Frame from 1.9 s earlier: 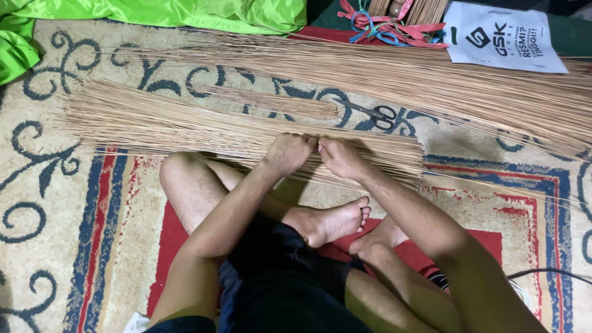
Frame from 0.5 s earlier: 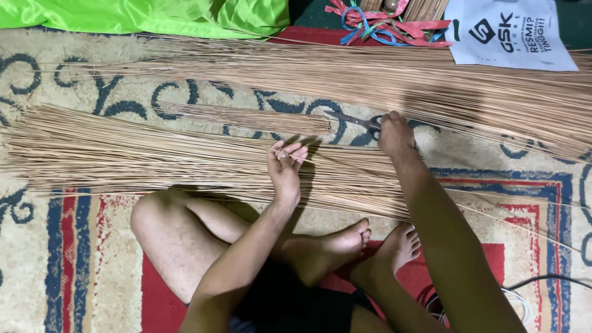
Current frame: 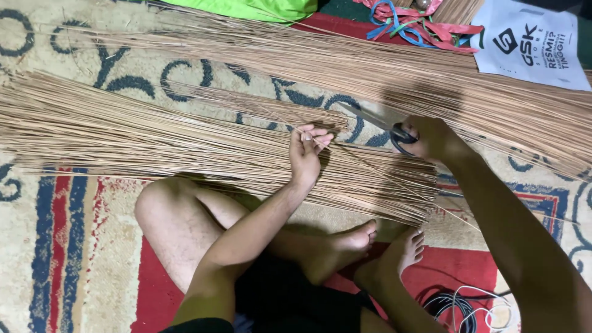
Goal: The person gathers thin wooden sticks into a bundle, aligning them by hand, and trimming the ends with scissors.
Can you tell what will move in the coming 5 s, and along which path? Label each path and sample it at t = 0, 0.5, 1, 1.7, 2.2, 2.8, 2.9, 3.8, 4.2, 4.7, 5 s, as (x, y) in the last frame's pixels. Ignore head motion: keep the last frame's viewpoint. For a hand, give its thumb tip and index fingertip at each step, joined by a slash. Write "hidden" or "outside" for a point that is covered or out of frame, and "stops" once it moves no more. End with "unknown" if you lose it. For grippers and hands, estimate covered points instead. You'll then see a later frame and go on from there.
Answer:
black-handled scissors: (384, 126) (337, 130) (329, 129) (323, 130) (337, 115) (370, 121) stops
bundle of thin wooden sticks: (227, 151) (227, 151) (227, 151) (227, 151) (227, 151) (227, 151) (227, 151) (227, 151) (227, 151) (237, 148) (238, 152)
few long thin sticks: (407, 184) (397, 187) (396, 185) (394, 185) (395, 186) (399, 182) (395, 178) (411, 182) (410, 194) (427, 214) (427, 218)
left hand: (306, 134)/(310, 126) (304, 137)/(309, 132) (305, 137)/(310, 133) (308, 139)/(314, 136) (304, 140)/(308, 132) (297, 137)/(301, 129) (293, 134)/(298, 126) (260, 129)/(261, 120) (248, 131)/(249, 122) (238, 160)/(196, 152) (308, 192)/(316, 186)
right hand: (400, 146)/(407, 133) (338, 153)/(364, 135) (335, 139)/(347, 130) (336, 136)/(343, 129) (348, 129)/(361, 117) (389, 132)/(391, 125) (373, 125)/(378, 120) (308, 113)/(296, 108) (326, 158)/(321, 156) (349, 187)/(348, 187) (335, 199)/(333, 198)

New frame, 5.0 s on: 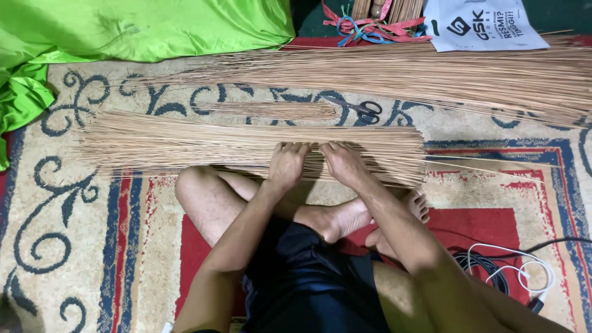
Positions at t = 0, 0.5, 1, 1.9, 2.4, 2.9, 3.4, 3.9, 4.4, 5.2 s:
few long thin sticks: (402, 155) (396, 154) (351, 147) hidden hidden hidden hidden hidden hidden hidden
left hand: (303, 154)/(308, 148) (286, 151)/(291, 148) (280, 149)/(285, 145) (282, 150)/(284, 150) (294, 149)/(293, 146) (292, 151)/(289, 148) (290, 153)/(287, 150) (273, 108)/(270, 106) (268, 90)/(267, 87) (274, 124)/(275, 112)
right hand: (324, 155)/(323, 155) (344, 151)/(342, 150) (359, 151)/(358, 150) (364, 153)/(362, 150) (373, 151)/(371, 148) (368, 152)/(368, 150) (369, 150)/(368, 143) (336, 122)/(335, 116) (314, 104)/(315, 99) (301, 111)/(297, 101)

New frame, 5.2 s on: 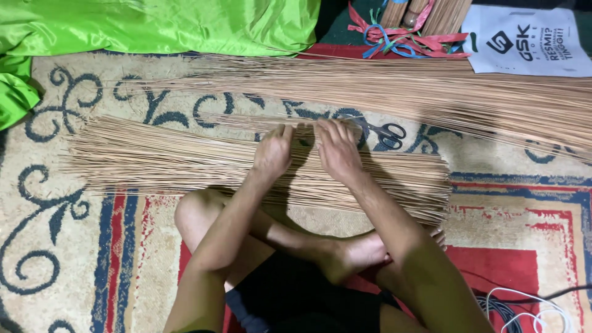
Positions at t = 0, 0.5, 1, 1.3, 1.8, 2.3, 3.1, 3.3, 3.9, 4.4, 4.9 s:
left hand: (287, 149)/(289, 136) (277, 175)/(276, 175) (329, 177)/(332, 178) (295, 171)/(296, 172) (333, 180)/(332, 180) (311, 175)/(308, 175) (328, 183)/(327, 183) (330, 182)/(329, 181) (347, 175)/(348, 175) (367, 176)/(369, 174) (367, 179)/(370, 177)
right hand: (320, 143)/(316, 130) (362, 176)/(363, 173) (345, 179)/(347, 177) (373, 178)/(373, 176) (347, 183)/(349, 182) (367, 181)/(367, 178) (352, 187)/(353, 183) (351, 187)/(353, 184) (401, 176)/(400, 174) (455, 190)/(448, 188) (450, 191)/(447, 187)

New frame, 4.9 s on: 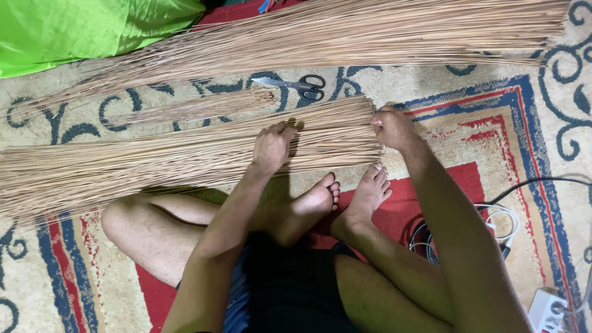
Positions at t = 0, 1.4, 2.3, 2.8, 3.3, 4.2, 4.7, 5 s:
few long thin sticks: hidden (320, 115) (269, 131) (273, 135) (281, 137) (300, 135) (345, 133) (364, 134)
left hand: (291, 137)/(295, 134) (276, 129)/(281, 130) (284, 138)/(287, 137) (238, 149)/(244, 145) (240, 154)/(246, 151) (230, 156)/(233, 155) (246, 151)/(250, 151) (236, 157)/(242, 156)
right hand: (375, 127)/(372, 124) (368, 101)/(376, 94) (297, 135)/(291, 124) (321, 133)/(317, 133) (302, 140)/(299, 138) (316, 138)/(312, 134) (301, 143)/(297, 140) (327, 141)/(325, 142)

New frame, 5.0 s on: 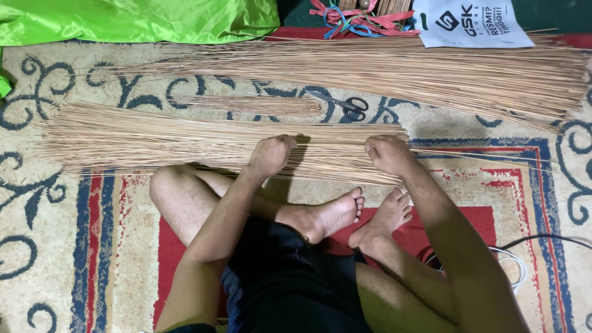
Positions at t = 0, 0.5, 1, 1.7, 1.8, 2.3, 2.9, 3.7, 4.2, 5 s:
black-handled scissors: (340, 104) (340, 104) (340, 104) (340, 104) (342, 103) (354, 97) (304, 96) (294, 96) (297, 101) (340, 95)
few long thin sticks: (407, 151) (411, 155) (410, 152) (408, 133) (405, 131) (387, 125) (374, 125) (371, 125) (368, 126) (374, 125)
left hand: (287, 148)/(291, 149) (295, 150)/(296, 150) (297, 145)/(299, 132) (286, 124)/(284, 114) (285, 124)/(283, 114) (285, 114)/(286, 106) (289, 119)/(290, 113) (292, 117)/(295, 113) (291, 119)/(294, 114) (288, 120)/(289, 113)
right hand: (370, 151)/(368, 153) (336, 153)/(332, 153) (312, 146)/(307, 145) (339, 113)/(339, 114) (357, 116)/(360, 109) (368, 113)/(372, 102) (306, 109)/(325, 95) (301, 100)/(312, 92) (304, 96)/(315, 93) (353, 104)/(355, 94)

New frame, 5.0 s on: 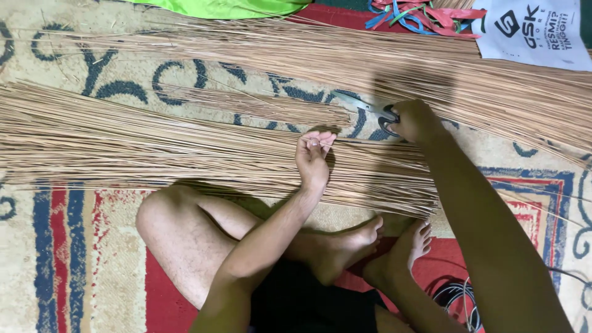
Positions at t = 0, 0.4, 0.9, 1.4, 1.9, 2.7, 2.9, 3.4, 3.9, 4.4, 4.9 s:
bundle of thin wooden sticks: (222, 156) (222, 156) (222, 156) (238, 151) stops
few long thin sticks: (422, 168) (454, 175) (439, 190) (441, 205) hidden hidden hidden hidden hidden hidden hidden
left hand: (313, 140)/(316, 133) (306, 140)/(310, 132) (257, 143)/(247, 134) (320, 192)/(330, 186) (320, 194)/(329, 182) (330, 193)/(339, 187) (308, 184)/(314, 178) (284, 181)/(290, 176) stops
right hand: (391, 128)/(394, 114) (375, 125)/(376, 127) (369, 173)/(365, 172) (354, 197)/(348, 191) (357, 196)/(353, 191) (348, 191)/(348, 187) (365, 188)/(366, 183) (380, 185)/(377, 178) (379, 182)/(379, 179) (381, 184)/(377, 182) (384, 184)/(380, 182)

